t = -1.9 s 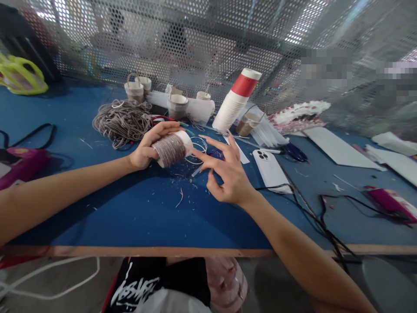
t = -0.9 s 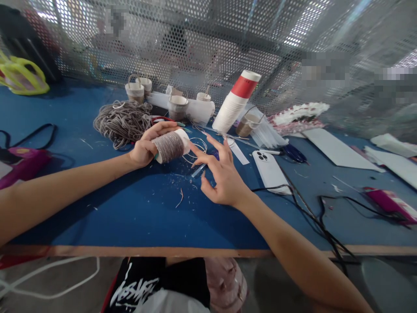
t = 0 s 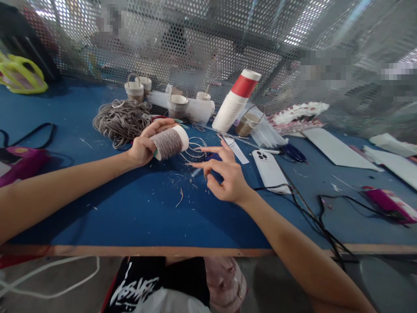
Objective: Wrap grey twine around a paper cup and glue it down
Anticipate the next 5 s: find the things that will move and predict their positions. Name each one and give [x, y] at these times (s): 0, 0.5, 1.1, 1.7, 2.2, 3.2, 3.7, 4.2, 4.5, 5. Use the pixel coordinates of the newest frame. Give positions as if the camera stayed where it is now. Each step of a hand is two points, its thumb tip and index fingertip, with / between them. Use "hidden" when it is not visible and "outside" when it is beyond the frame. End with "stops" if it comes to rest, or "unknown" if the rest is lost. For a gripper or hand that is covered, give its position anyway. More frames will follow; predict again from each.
twine-wrapped paper cup: [170, 143] [172, 149] [172, 150] [170, 140] [171, 142] [172, 136] [181, 139] [179, 138] stops
left hand: [156, 145]/[172, 123] [161, 151]/[177, 128] [161, 160]/[179, 129] [154, 144]/[171, 122] [154, 148]/[172, 118] [167, 150]/[168, 116] [158, 141]/[166, 125] [163, 141]/[177, 124] [164, 144]/[174, 124] [165, 133]/[177, 114]
right hand: [209, 175]/[205, 179] [208, 176]/[199, 172] [207, 177]/[198, 172] [209, 170]/[199, 167] [204, 172]/[189, 169] [218, 158]/[212, 159] [213, 158]/[209, 156] [196, 132]/[195, 123] [199, 123]/[192, 124] [214, 109]/[209, 101]

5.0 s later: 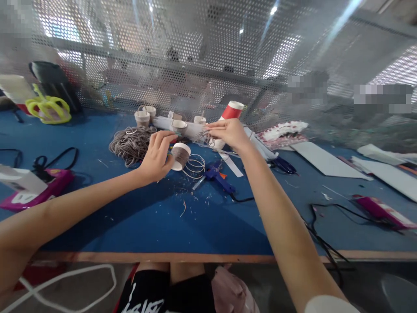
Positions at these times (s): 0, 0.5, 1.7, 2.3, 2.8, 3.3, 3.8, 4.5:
piece of grey twine: [203, 139] [186, 147] [175, 135] [188, 139] [205, 141] [194, 124] [210, 141] [191, 135]
left hand: [169, 153]/[178, 138] [177, 148]/[174, 151] [170, 125]/[166, 138] [169, 126]/[163, 145] [149, 116]/[149, 131] [130, 99]/[134, 117] [161, 115]/[160, 125] [172, 129]/[167, 135]
right hand: [209, 132]/[204, 126] [187, 144]/[183, 141] [180, 151]/[175, 136] [179, 135]/[190, 138] [221, 104]/[222, 112] [242, 117]/[243, 118] [226, 128]/[228, 130] [208, 132]/[207, 121]

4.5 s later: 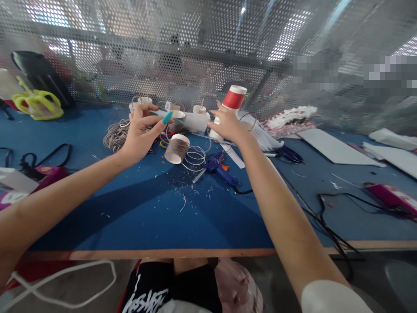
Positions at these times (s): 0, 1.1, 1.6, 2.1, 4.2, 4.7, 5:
twine-wrapped paper cup: [177, 149] [177, 149] [177, 149] [177, 149] [166, 141] [169, 145] [172, 146]
blue hot glue gun: [219, 168] [219, 168] [219, 168] [219, 168] [219, 168] [215, 167] [234, 140]
piece of grey twine: [189, 126] [175, 136] [174, 137] [183, 135] [170, 176] stops
left hand: [167, 120]/[163, 127] [169, 128]/[181, 123] [171, 130]/[175, 132] [171, 134]/[177, 126] [175, 161]/[165, 125] [175, 164]/[164, 127] [175, 161]/[175, 134]
right hand: [208, 122]/[207, 110] [172, 135]/[170, 138] [171, 133]/[171, 140] [189, 117]/[183, 123] [236, 186]/[237, 176] [225, 173]/[225, 162] [231, 149]/[237, 142]

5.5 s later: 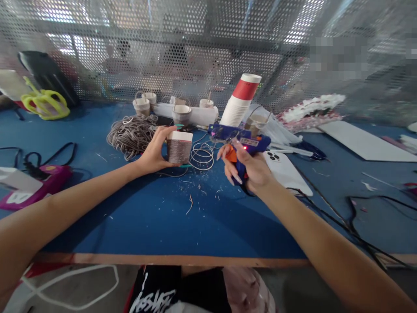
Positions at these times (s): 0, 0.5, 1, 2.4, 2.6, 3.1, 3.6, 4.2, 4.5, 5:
twine-wrapped paper cup: [180, 148] [182, 152] [182, 154] [182, 152] [182, 152] [180, 152] [172, 138] [169, 133] stops
blue hot glue gun: [242, 143] [226, 158] [225, 158] [228, 157] [228, 157] [227, 158] [233, 166] [227, 171] stops
piece of grey twine: [175, 176] [175, 176] [175, 176] [175, 176] [175, 176] [175, 176] [175, 176] [175, 176] [177, 174] [186, 168]
left hand: [182, 166]/[177, 128] [184, 172]/[182, 133] [183, 174]/[183, 135] [182, 173]/[181, 133] [182, 173]/[181, 133] [184, 172]/[180, 134] [178, 158]/[165, 120] [176, 152]/[159, 118] [175, 148]/[159, 118] [173, 149]/[158, 118]
right hand: [234, 145]/[226, 157] [207, 162]/[215, 175] [207, 164]/[220, 176] [209, 165]/[223, 178] [209, 166]/[223, 179] [214, 165]/[223, 175] [219, 176]/[237, 165] [183, 180]/[180, 162] [179, 180]/[184, 168] [189, 154]/[197, 166]

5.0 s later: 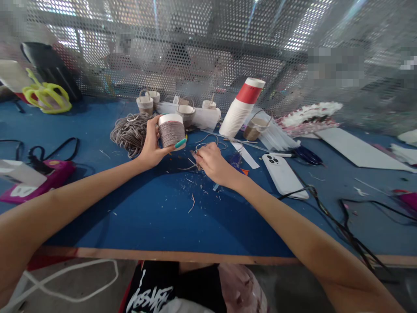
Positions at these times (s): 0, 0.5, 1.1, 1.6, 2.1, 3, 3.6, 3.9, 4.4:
twine-wrapped paper cup: [172, 131] [173, 133] [183, 150] [193, 165] stops
piece of grey twine: [189, 168] [200, 156] [211, 147] [213, 149] [211, 150] [210, 151] [207, 157] stops
left hand: [177, 148]/[163, 117] [177, 149]/[166, 119] [183, 168]/[184, 133] [191, 190]/[190, 149] [191, 184]/[191, 151] [193, 180]/[194, 149] [193, 185]/[189, 147] [192, 184]/[191, 148] [193, 182]/[194, 147]
right hand: [193, 154]/[200, 166] [198, 146]/[203, 150] [211, 136]/[214, 140] [210, 139]/[214, 145] [208, 139]/[213, 144] [213, 137]/[216, 136] [206, 149]/[205, 138] [206, 151]/[204, 139] [204, 153]/[202, 141]

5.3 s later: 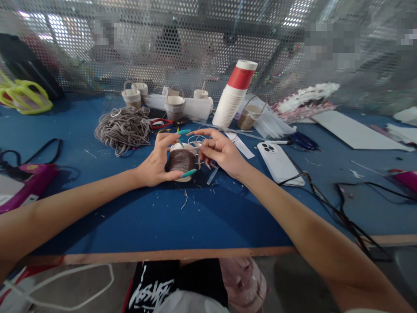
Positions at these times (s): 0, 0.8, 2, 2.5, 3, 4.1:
twine-wrapped paper cup: [182, 162] [182, 162] [183, 163] [182, 160] [177, 154] hidden
left hand: [185, 177]/[181, 137] [183, 174]/[183, 139] [182, 174]/[191, 143] [181, 178]/[168, 135] [176, 176]/[163, 135] unknown
right hand: [195, 146]/[193, 134] [193, 147]/[193, 138] [197, 153]/[193, 144] [202, 156]/[198, 142] [207, 167]/[203, 156] [190, 178]/[201, 132]

